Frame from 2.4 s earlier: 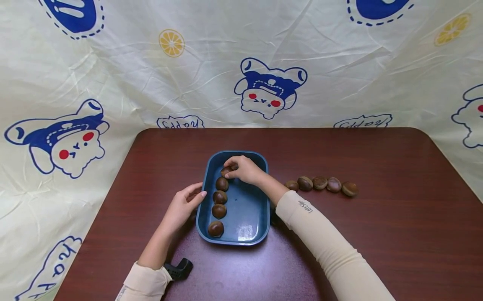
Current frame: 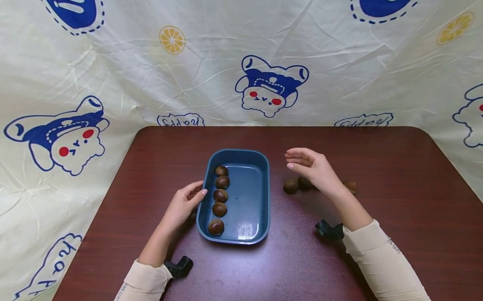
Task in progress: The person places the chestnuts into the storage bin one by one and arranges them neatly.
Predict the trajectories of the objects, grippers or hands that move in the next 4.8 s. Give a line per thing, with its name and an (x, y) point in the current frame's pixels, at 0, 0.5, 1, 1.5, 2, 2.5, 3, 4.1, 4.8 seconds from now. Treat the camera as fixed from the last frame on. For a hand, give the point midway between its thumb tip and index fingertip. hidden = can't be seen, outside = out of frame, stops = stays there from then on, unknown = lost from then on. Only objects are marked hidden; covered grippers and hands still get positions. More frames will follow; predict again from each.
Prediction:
brown chestnut: (351, 186) (351, 186) (351, 186) (351, 186) (350, 190) (347, 177) (312, 178) (238, 214) (237, 225)
right hand: (295, 158) (330, 162) (349, 166) (355, 178) (356, 184) (353, 173) (320, 173) (244, 210) (246, 217)

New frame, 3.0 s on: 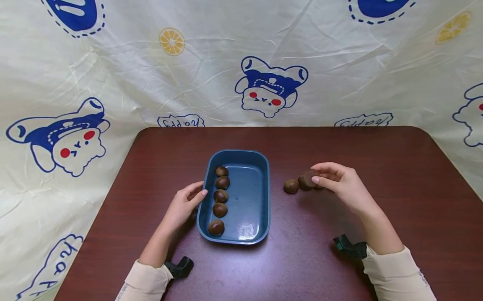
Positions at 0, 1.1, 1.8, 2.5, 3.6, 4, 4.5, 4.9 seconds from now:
brown chestnut: (312, 178) (238, 214) (237, 225) stops
right hand: (319, 173) (244, 210) (246, 218) (259, 189) (335, 168) (339, 176) (339, 182) (342, 174)

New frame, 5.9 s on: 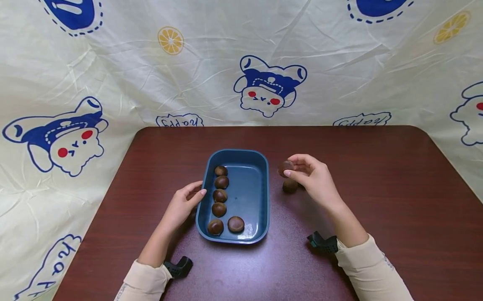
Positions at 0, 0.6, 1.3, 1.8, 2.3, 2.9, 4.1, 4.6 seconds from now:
brown chestnut: (286, 169) (251, 175) (235, 201) (235, 206) stops
right hand: (295, 166) (258, 173) (240, 199) (241, 203) (241, 191) (259, 177) (323, 173) (327, 175)

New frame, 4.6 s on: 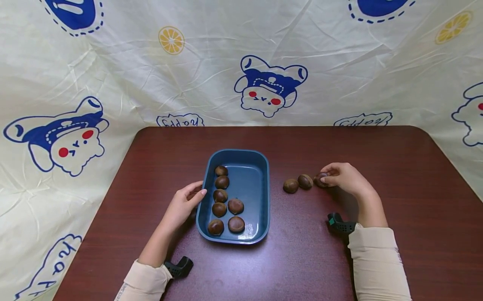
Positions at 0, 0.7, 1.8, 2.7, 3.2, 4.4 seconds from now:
brown chestnut: (321, 180) (307, 158) (237, 182) (235, 191) stops
right hand: (328, 176) (315, 156) (243, 179) (242, 185) (242, 177) (294, 162)

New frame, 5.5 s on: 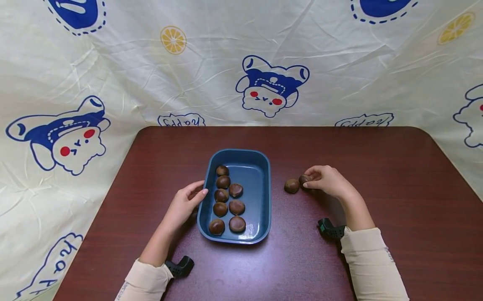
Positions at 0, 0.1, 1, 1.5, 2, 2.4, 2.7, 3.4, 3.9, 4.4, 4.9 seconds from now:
brown chestnut: (306, 181) (306, 181) (303, 162) (286, 159) (257, 159) (238, 166) (237, 172) (236, 178) stops
right hand: (311, 180) (311, 180) (310, 162) (293, 159) (264, 159) (245, 166) (243, 172) (242, 174) (244, 167) (267, 162) (290, 170)

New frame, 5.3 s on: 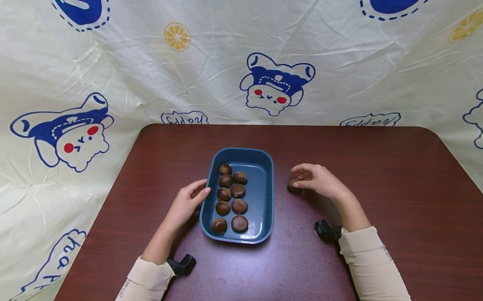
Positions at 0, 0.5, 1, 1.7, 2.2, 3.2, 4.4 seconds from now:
brown chestnut: (294, 185) (295, 186) (298, 176) (293, 162) (274, 157) (241, 164) (244, 169)
right hand: (299, 178) (301, 184) (304, 175) (300, 162) (281, 157) (246, 163) unknown

